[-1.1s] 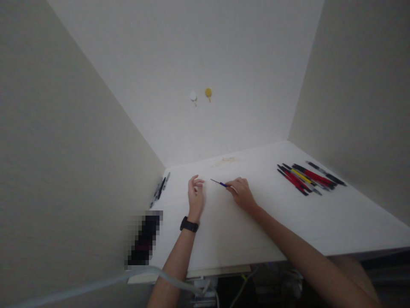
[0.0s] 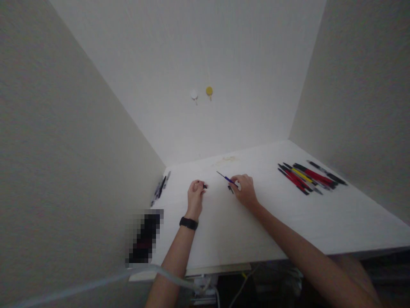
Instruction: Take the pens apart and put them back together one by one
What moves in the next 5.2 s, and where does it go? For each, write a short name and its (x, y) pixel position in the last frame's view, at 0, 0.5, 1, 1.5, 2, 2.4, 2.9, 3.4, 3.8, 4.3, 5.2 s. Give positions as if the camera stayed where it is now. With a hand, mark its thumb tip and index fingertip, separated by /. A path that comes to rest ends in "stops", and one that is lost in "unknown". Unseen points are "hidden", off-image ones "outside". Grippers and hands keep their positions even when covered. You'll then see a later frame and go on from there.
blue pen: (229, 181) (226, 184) (224, 186) (224, 185) (224, 186) (222, 188) stops
left hand: (203, 182)/(202, 183) (201, 183)/(199, 182) (201, 183)/(199, 183) (203, 183)/(201, 182) (204, 182)/(202, 182) (211, 184)/(209, 184) (213, 186)/(212, 184) stops
right hand: (231, 183)/(231, 182) (228, 186)/(228, 186) (226, 188)/(226, 187) (227, 187)/(227, 188) (226, 188)/(227, 189) (224, 191)/(225, 191) (224, 191)/(222, 192) (225, 189)/(224, 195) (223, 192)/(225, 196) (223, 192)/(226, 197) (220, 194)/(226, 195)

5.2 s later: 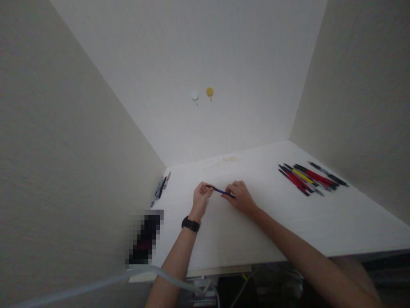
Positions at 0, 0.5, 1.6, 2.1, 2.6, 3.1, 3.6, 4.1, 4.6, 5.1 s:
blue pen: (221, 192) (221, 192) (235, 178) (234, 179) (235, 180) (232, 180) stops
black pen grip section: (211, 187) (211, 186) (234, 172) (233, 168) (243, 173) stops
black pen top with clip: hidden hidden (230, 190) (222, 195) (210, 187) (210, 187) (212, 184) (214, 183) stops
left hand: (214, 187)/(211, 188) (213, 186)/(213, 186) (218, 190)/(219, 185) (222, 196)/(225, 195) (207, 185)/(212, 190) (209, 187)/(211, 185) (211, 186)/(211, 183) (210, 186)/(212, 183) (212, 186)/(213, 183) (214, 186)/(214, 184)
right hand: (221, 195)/(227, 196) (221, 195)/(224, 195) (236, 181)/(235, 185) (233, 180)/(233, 185) (232, 181)/(234, 180) stops

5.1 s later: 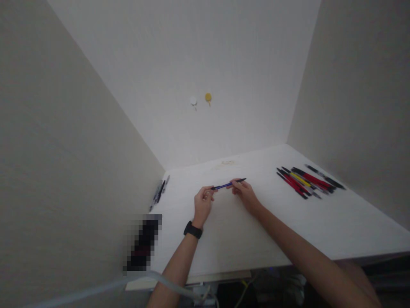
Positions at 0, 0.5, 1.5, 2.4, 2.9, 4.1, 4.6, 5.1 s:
blue pen: (229, 184) (230, 186) (230, 193) (267, 178) (274, 178) (284, 186) stops
black pen grip section: (242, 180) (241, 180) (233, 179) (263, 174) (271, 176) stops
black pen top with clip: (215, 188) (216, 192) (226, 206) hidden hidden (298, 196) stops
translucent gray pen: (166, 183) (166, 183) (166, 183) (166, 183) (166, 183) (165, 189) (176, 181) (208, 178)
translucent pen grip section: hidden hidden hidden hidden hidden hidden (176, 177) (211, 174)
left hand: (213, 190)/(213, 187) (218, 194)/(217, 192) (229, 211)/(226, 206) (225, 199)/(227, 203) (224, 198)/(227, 203) (173, 187)/(173, 187) (174, 191)/(174, 185) (205, 185)/(207, 186)
right hand: (233, 182)/(231, 182) (234, 182)/(232, 183) (229, 186)/(228, 191) (270, 180)/(270, 181) (278, 181)/(277, 181) (260, 188)/(261, 189) (259, 188)/(260, 188) (239, 191)/(240, 192)

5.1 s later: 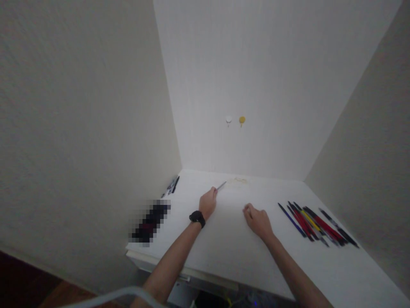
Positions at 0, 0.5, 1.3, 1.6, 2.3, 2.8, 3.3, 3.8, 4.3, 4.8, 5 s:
translucent gray pen: (220, 187) (236, 198) (232, 208) stops
translucent pen grip section: (224, 184) (241, 195) (227, 198) stops
left hand: (216, 192)/(217, 194) (233, 202)/(232, 201) (224, 193)/(228, 194) (226, 196)/(230, 196) (225, 197)/(225, 199) (223, 195)/(224, 197) (223, 195)/(224, 197) (224, 194)/(226, 195) (222, 193)/(224, 196) stops
right hand: (245, 209)/(245, 211) (237, 198)/(234, 197) (231, 203)/(229, 209) (230, 204)/(228, 209) (228, 205)/(228, 215) (229, 202)/(226, 211) (227, 209)/(226, 209) (228, 208)/(227, 211) (229, 204)/(227, 212) (227, 209)/(227, 209) (229, 204)/(226, 212)

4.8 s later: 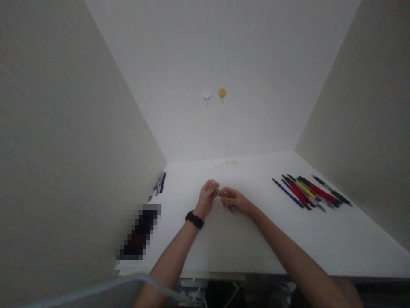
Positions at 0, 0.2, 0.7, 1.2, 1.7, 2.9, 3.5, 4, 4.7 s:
translucent gray pen: (224, 198) (224, 199) (225, 198) (225, 197) (227, 196) (235, 186) (235, 184) stops
translucent pen grip section: (217, 189) (216, 188) (216, 188) (215, 187) (213, 185) (208, 183) hidden hidden hidden
left hand: (215, 183)/(215, 186) (215, 184)/(216, 186) (215, 183)/(215, 186) (214, 183)/(215, 185) (213, 183)/(214, 185) (210, 185)/(209, 183) (208, 188)/(207, 187) (209, 187)/(206, 186) (219, 185)/(221, 185)
right hand: (221, 199)/(221, 198) (223, 194)/(221, 202) (221, 198)/(225, 198) (222, 196)/(219, 197) (223, 194)/(223, 200) (233, 182)/(230, 185) (233, 182)/(232, 186) (233, 184)/(231, 187) (234, 178)/(233, 181)

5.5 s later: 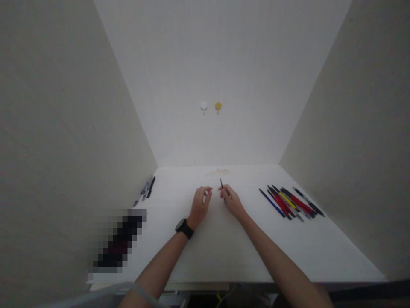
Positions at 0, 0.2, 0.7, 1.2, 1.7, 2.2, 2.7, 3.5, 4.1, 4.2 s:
translucent gray pen: (224, 191) (223, 192) (219, 198) (219, 194) (224, 191) (225, 189) (225, 188) (221, 190) (217, 197) (217, 197)
translucent pen grip section: hidden hidden hidden hidden (196, 197) hidden hidden (198, 190) (204, 191) (203, 191)
left hand: (210, 192)/(213, 190) (211, 192)/(212, 188) (210, 191)/(211, 189) (197, 186)/(198, 185) (185, 184)/(186, 182) (209, 193)/(208, 190) (208, 193)/(207, 194) (203, 187)/(204, 187) (209, 190)/(209, 194) (209, 190)/(209, 194)
right hand: (222, 189)/(219, 191) (221, 191)/(217, 192) (216, 197)/(214, 197) (218, 194)/(216, 194) (223, 191)/(222, 190) (224, 189)/(222, 189) (224, 188)/(221, 190) (219, 190)/(218, 192) (213, 195)/(212, 196) (213, 196)/(211, 195)

